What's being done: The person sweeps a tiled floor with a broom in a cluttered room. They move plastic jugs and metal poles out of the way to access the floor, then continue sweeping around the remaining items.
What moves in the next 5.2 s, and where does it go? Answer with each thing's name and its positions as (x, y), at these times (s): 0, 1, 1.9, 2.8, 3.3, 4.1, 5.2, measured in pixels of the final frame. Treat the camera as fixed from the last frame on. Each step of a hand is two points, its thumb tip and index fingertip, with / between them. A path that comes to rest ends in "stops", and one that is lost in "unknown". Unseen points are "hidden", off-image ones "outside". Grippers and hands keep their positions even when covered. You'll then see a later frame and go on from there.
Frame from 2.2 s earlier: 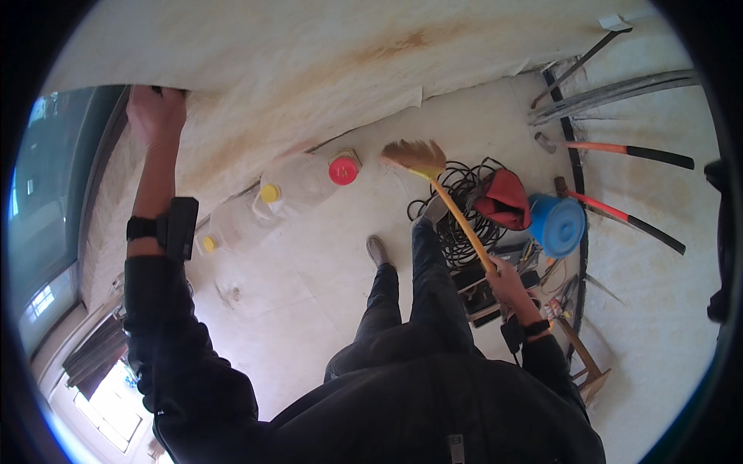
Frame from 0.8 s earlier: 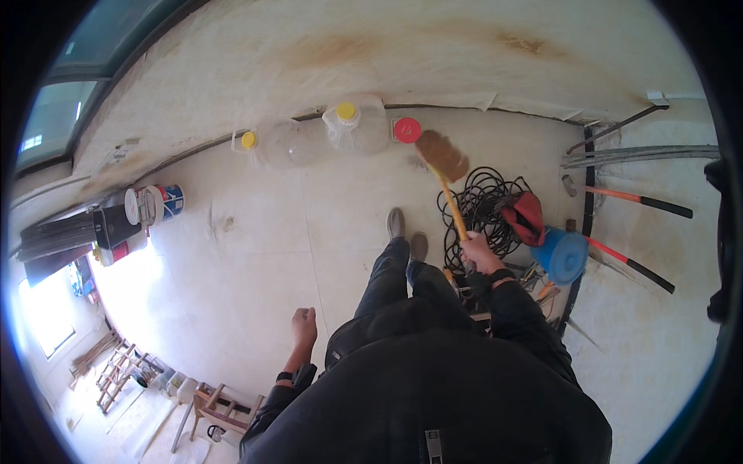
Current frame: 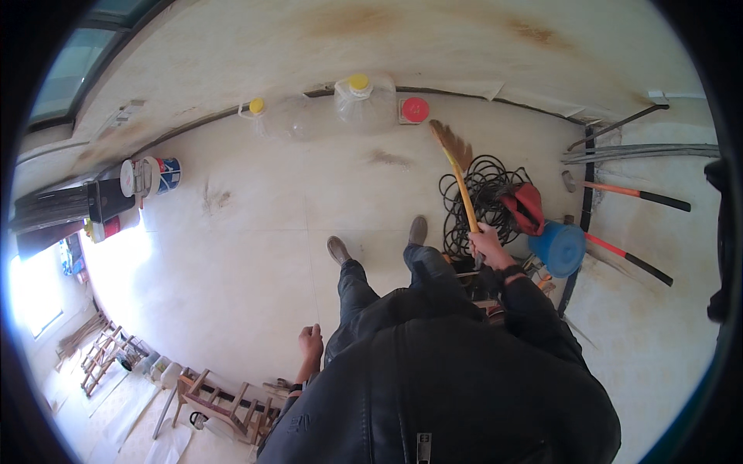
yellow-handled broom: (463, 190) (316, 221) (348, 271) (319, 298) (323, 307) (325, 292) (453, 297)
left hand: (316, 325)/(316, 332) (250, 337)/(253, 343) (257, 344)/(257, 348) (222, 316)/(224, 321) (208, 323)/(208, 328) (213, 329)/(215, 331) (260, 246)/(256, 243)
right hand: (469, 236)/(468, 232) (331, 262)/(333, 253) (359, 313)/(357, 307) (329, 337)/(330, 332) (305, 337)/(307, 336) (317, 322)/(318, 320) (428, 330)/(428, 328)

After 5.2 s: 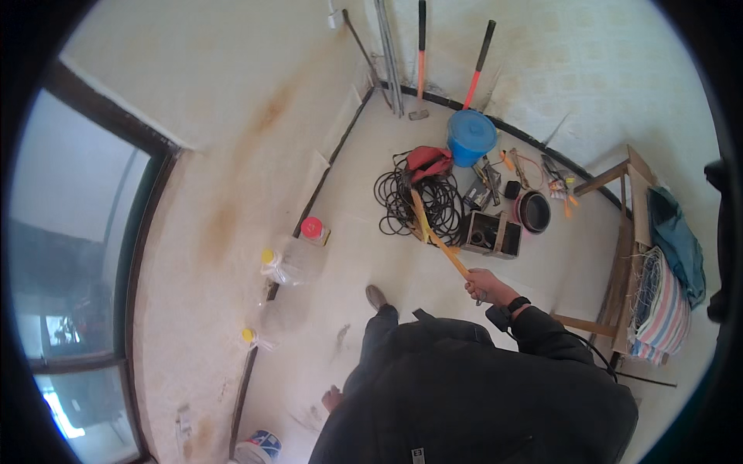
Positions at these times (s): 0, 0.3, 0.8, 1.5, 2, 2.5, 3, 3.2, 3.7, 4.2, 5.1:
yellow-handled broom: (441, 245) (439, 216) (438, 155) (433, 98) (507, 77) (517, 78) (520, 84) (507, 80) (473, 66) (486, 73) (472, 65)
sledgehammer with red and black handle: (476, 77) (476, 77) (476, 77) (476, 77) (476, 77) (478, 77) (455, 71) (450, 71) (434, 72) stops
left hand: (341, 387)/(338, 390) (295, 285)/(299, 294) (310, 170)/(310, 179) (380, 54)/(377, 59) (451, 37)/(449, 38) (491, 42)/(489, 40) (468, 33)/(469, 28) (462, 33)/(463, 28) (448, 33)/(449, 29) stops
right hand: (466, 277)/(466, 276) (477, 260)/(475, 257) (489, 196)/(484, 197) (445, 113)/(446, 124) (513, 74)/(519, 87) (516, 83)/(514, 85) (508, 87)/(509, 89) (496, 83)/(496, 84) (463, 70)/(463, 73) (468, 79)/(474, 81) (464, 70)/(469, 74)

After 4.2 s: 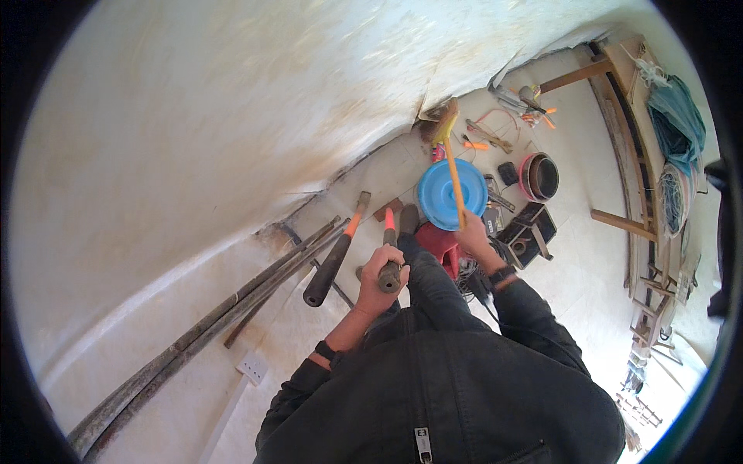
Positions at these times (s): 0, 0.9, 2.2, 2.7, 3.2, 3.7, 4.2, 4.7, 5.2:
yellow-handled broom: (453, 169) (440, 196) (489, 165) (491, 130) (444, 170) (444, 178) (480, 158) (411, 195) (424, 203)
sledgehammer with red and black handle: (390, 238) (389, 237) (388, 229) (393, 222) (392, 229) (393, 235) stops
left hand: (406, 269)/(399, 264) (406, 266)/(396, 259) (401, 252)/(394, 247) (407, 246)/(401, 241) (405, 250)/(399, 246) (406, 264)/(399, 259) stops
right hand: (459, 229)/(461, 214) (466, 254)/(467, 238) (491, 219)/(494, 204) (493, 159)/(491, 157) (453, 220)/(451, 213) (459, 230)/(459, 214) (471, 197)/(474, 186) (436, 238)/(433, 224) (446, 252)/(444, 241)

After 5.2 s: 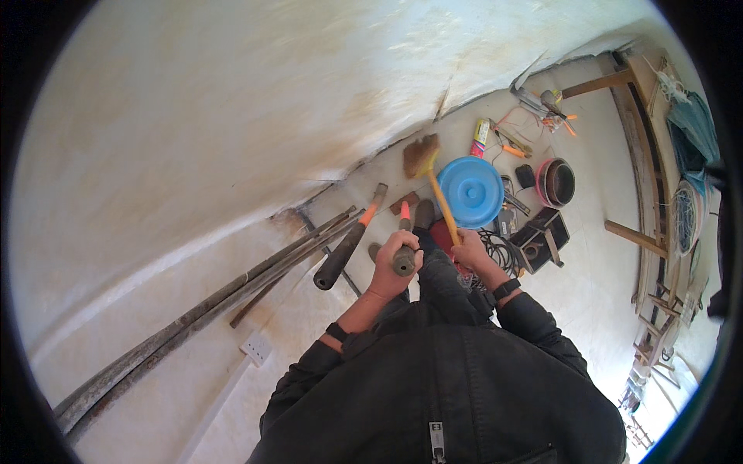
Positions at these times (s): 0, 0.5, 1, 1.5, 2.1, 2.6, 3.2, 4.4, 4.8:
yellow-handled broom: (440, 197) (450, 186) (451, 189) (522, 179) (555, 205) (556, 203) (543, 194) (531, 197) (540, 191)
sledgehammer with red and black handle: (404, 229) (405, 226) (404, 223) (427, 179) (472, 111) (495, 86) (501, 97) stops
sledgehammer with orange and black handle: (360, 226) (360, 226) (360, 226) (360, 226) (360, 226) (360, 226) (360, 226) (368, 195) (438, 138)
left hand: (420, 255)/(413, 247) (421, 249)/(414, 243) (424, 237)/(419, 231) (472, 169)/(469, 164) (530, 97)/(528, 90) (554, 64)/(542, 58) (495, 185)/(484, 179) (385, 183)/(378, 185) (467, 138)/(462, 136)
right hand: (459, 248)/(458, 237) (461, 248)/(462, 236) (478, 254)/(475, 236) (520, 254)/(527, 232) (538, 274)/(545, 258) (538, 280)/(544, 265) (533, 260)/(539, 242) stops

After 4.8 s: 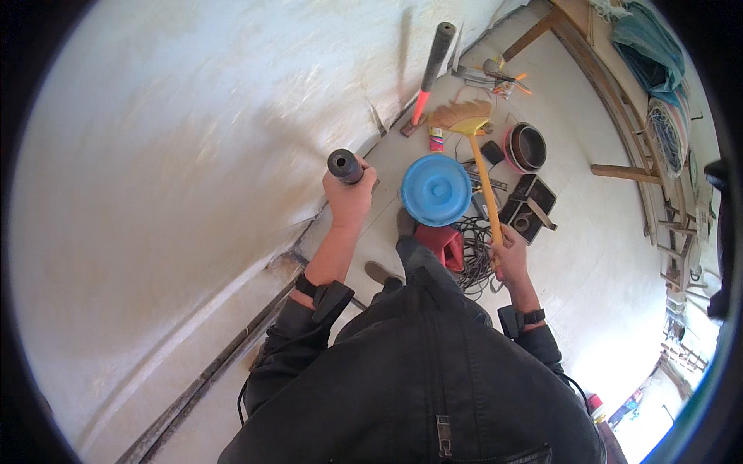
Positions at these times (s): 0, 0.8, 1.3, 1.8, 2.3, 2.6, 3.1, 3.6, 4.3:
yellow-handled broom: (484, 176) (503, 184) (501, 182) (502, 207) (466, 273) (389, 290) (393, 292) (399, 291) (404, 283)
sledgehammer with orange and black handle: (354, 172) (420, 106) (424, 100) (437, 113) (430, 120) stops
rusty metal crowbar: (271, 339) (271, 339) (271, 339) (271, 339) (271, 339) (271, 339) (271, 340) (278, 326) (301, 339)
left hand: (370, 168)/(364, 168) (443, 94)/(438, 87) (451, 87)/(433, 81) (436, 123)/(416, 109) (357, 280)/(357, 281) (318, 309)/(315, 312) (268, 338)/(270, 339) (266, 332)/(269, 331) (300, 343)/(299, 341)
right hand: (493, 245)/(496, 225) (506, 261)/(511, 243) (513, 256)/(516, 239) (513, 285)/(517, 265) (532, 357)/(528, 330) (469, 332)/(461, 311) (450, 316)/(444, 304) (454, 320)/(449, 305) (448, 312)/(445, 305)

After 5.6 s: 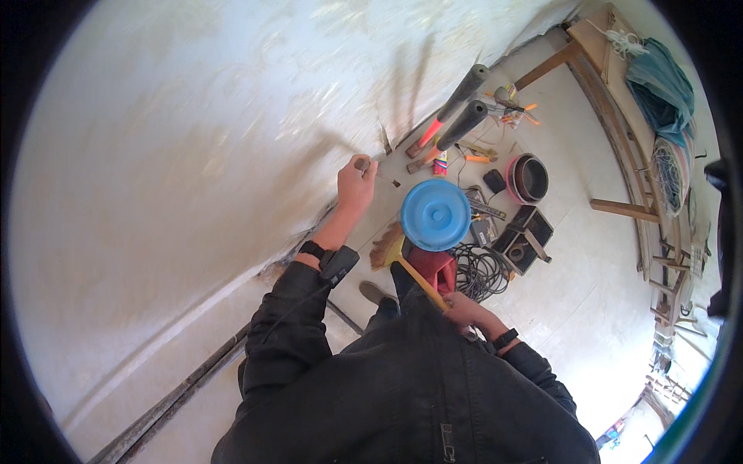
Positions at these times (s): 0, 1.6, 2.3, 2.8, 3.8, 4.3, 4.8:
yellow-handled broom: (418, 278) (368, 283) (354, 285) (350, 288) (356, 300) (354, 308) (351, 317)
rusty metal crowbar: (374, 171) (373, 150) stops
bundle of long gray metal poles: (192, 386) (192, 386) (179, 382) (216, 425) (236, 450) stops
left hand: (375, 165)/(368, 164) (275, 347)/(266, 352) (182, 375)/(179, 373) (218, 409)/(210, 407) (256, 430)/(241, 427) stops
right hand: (446, 314)/(445, 307) (398, 301)/(396, 304) (367, 302)/(367, 304) (376, 313)/(373, 312) (369, 343)/(370, 323) (377, 349)/(378, 329) (382, 356)/(381, 336)

